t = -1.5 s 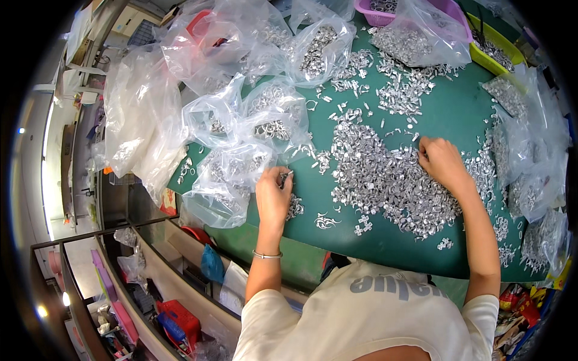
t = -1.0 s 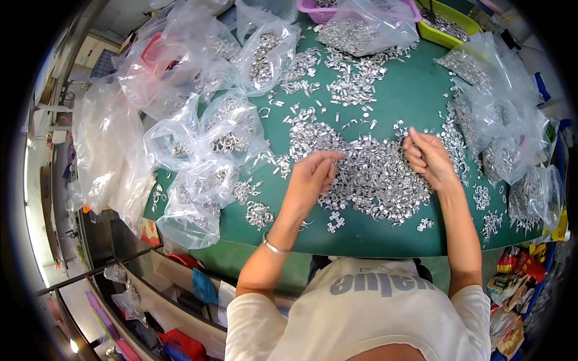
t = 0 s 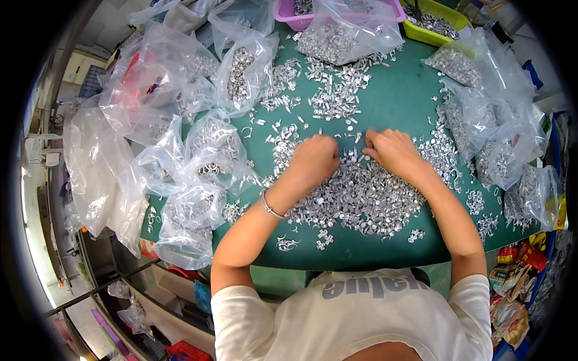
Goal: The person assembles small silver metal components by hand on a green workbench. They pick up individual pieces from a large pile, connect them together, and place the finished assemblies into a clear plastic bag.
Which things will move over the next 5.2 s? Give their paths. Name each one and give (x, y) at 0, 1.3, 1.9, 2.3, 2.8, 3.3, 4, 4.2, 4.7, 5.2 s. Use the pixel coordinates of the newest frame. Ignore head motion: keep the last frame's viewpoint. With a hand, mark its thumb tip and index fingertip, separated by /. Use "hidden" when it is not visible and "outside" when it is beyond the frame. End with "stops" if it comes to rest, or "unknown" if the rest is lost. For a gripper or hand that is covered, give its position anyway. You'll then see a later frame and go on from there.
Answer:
handful of small silver metal pieces: hidden hidden (390, 125) (380, 118) hidden hidden (378, 125) (371, 138) hidden hidden
bunch of small silver metal pieces: hidden (325, 115) hidden hidden hidden hidden (339, 129) (360, 137) hidden hidden
left hand: (336, 161)/(332, 156) (337, 117)/(335, 111) (336, 122)/(336, 112) (338, 123)/(340, 114) (338, 121)/(336, 116) (346, 117)/(343, 112) (330, 121)/(340, 113) (351, 124)/(363, 109) (415, 160)/(430, 144) (340, 152)/(351, 137)
right hand: (370, 150)/(373, 143) (364, 114)/(368, 111) (374, 114)/(370, 115) (367, 119)/(366, 121) (373, 145)/(377, 141) (373, 102)/(368, 108) (385, 104)/(372, 105) (391, 117)/(370, 112) (406, 136)/(392, 133) (562, 180)/(558, 172)

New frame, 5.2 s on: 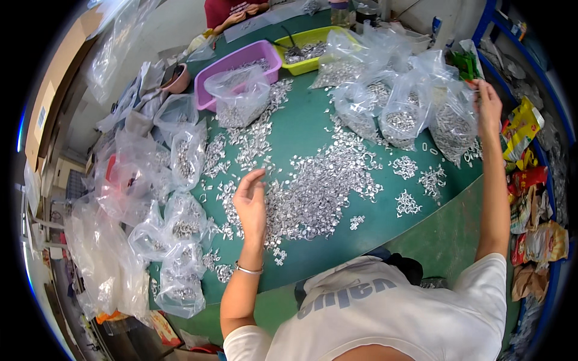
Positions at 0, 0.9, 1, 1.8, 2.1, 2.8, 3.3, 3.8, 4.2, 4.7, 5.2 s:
left hand: (261, 184)/(264, 171) (316, 183)/(316, 157) (317, 184)/(317, 157) (286, 215)/(288, 199) (285, 208)/(286, 194) (304, 192)/(303, 189) (297, 182)/(297, 178) (293, 155)/(298, 152) (300, 176)/(312, 170) (287, 198)/(297, 191) (307, 179)/(305, 172)
right hand: (480, 82)/(472, 80) (338, 165)/(342, 147) (339, 162)/(344, 146) (297, 217)/(290, 197) (317, 235)/(306, 229) (319, 174)/(318, 172) (339, 181)/(343, 180) (332, 162)/(335, 159) (329, 161)/(320, 157) (344, 192)/(331, 193) (328, 189)/(327, 181)

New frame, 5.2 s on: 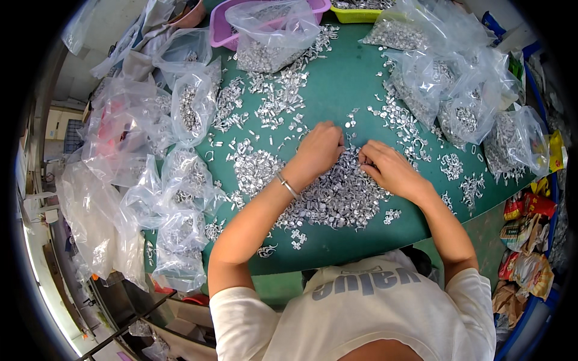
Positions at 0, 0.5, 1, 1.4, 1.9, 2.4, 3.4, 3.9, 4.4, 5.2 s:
handful of small silver metal parts: hidden hidden hidden (329, 136) (332, 153) (326, 155) (332, 143) (318, 156) (311, 162) (303, 180)
left hand: (340, 150)/(339, 142) (329, 150)/(337, 146) (343, 148)/(341, 145) (342, 143)/(343, 141) (332, 152)/(340, 146) (333, 152)/(338, 146) (344, 155)/(346, 149) (331, 162)/(332, 155) (317, 166)/(321, 152) (309, 181)/(306, 173)
right hand: (365, 170)/(366, 160) (371, 161)/(373, 155) (376, 150)/(373, 149) (388, 139)/(385, 138) (394, 140)/(388, 140) (386, 151)/(386, 147) (370, 160)/(366, 153) (377, 154)/(371, 147) (394, 146)/(390, 145) (356, 163)/(356, 154)

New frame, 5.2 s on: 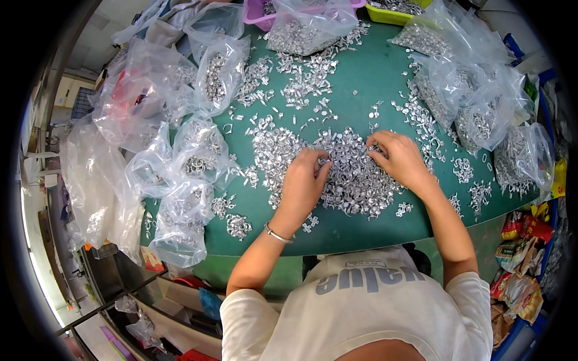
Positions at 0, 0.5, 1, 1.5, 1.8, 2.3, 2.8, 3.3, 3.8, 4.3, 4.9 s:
handful of small silver metal parts: (322, 162) (331, 174) (341, 187) (337, 233) hidden hidden hidden hidden hidden (323, 193) (322, 196)
left hand: (328, 164)/(326, 156) (349, 143)/(346, 136) (343, 170)/(356, 170) (343, 209)/(351, 229) (359, 224)/(371, 228) (328, 203)/(329, 199) (338, 175)/(338, 165) (337, 173)/(335, 168) (340, 176)/(338, 171) (330, 174)/(338, 171) (323, 174)/(336, 171)
right hand: (375, 153)/(375, 145) (365, 150)/(373, 144) (369, 170)/(369, 165) (343, 187)/(337, 164) (346, 180)/(342, 154) (394, 139)/(393, 130) (359, 172)/(361, 165) (371, 140)/(368, 140) (359, 144)/(352, 137) (372, 144)/(366, 141) (362, 152)/(354, 152)

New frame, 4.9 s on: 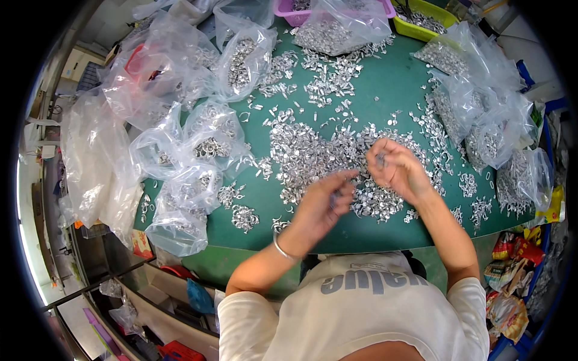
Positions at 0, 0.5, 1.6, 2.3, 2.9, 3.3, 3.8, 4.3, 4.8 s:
handful of small silver metal parts: (336, 195) hidden hidden hidden hidden (336, 144) (320, 163) (310, 176) (300, 189)
left hand: (340, 174)/(352, 172) (351, 201)/(366, 208) (335, 162)/(332, 154) (344, 159)/(346, 150) (336, 165)/(341, 161) (343, 142)/(345, 143) (337, 146)/(342, 147) (346, 196)/(343, 188) (326, 186)/(330, 180)
right hand: (383, 156)/(375, 155) (330, 175)/(324, 147) (368, 145)/(369, 136) (388, 165)/(389, 157) (380, 160)/(379, 150) (366, 140)/(363, 130) (389, 174)/(388, 165) (370, 188)/(370, 182) (370, 188)/(370, 179)

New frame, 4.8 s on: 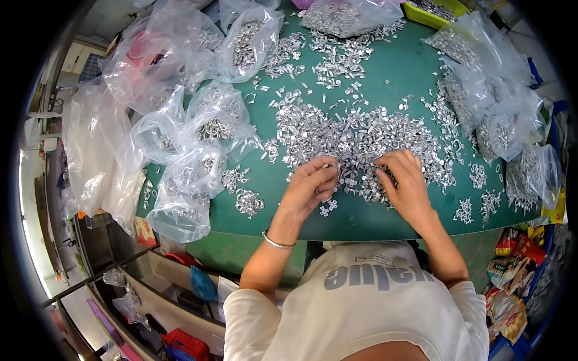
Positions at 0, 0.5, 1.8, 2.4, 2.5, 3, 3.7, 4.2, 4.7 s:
handful of small silver metal parts: (308, 173) (298, 187) hidden hidden hidden (315, 190) (326, 189) (324, 191) (335, 197)
left hand: (335, 171)/(339, 164) (294, 166)/(304, 169) (300, 125)/(294, 117) (318, 150)/(333, 156) (317, 152)/(333, 157) (323, 171)/(335, 165) (348, 185)/(349, 171) (350, 186)/(350, 173) (364, 192)/(365, 178)
right hand: (380, 173)/(380, 165) (352, 180)/(351, 158) (322, 117)/(316, 97) (346, 141)/(343, 117) (347, 150)/(346, 126) (373, 144)/(382, 167) (361, 165)/(356, 176) (362, 172)/(353, 182) (374, 177)/(369, 189)

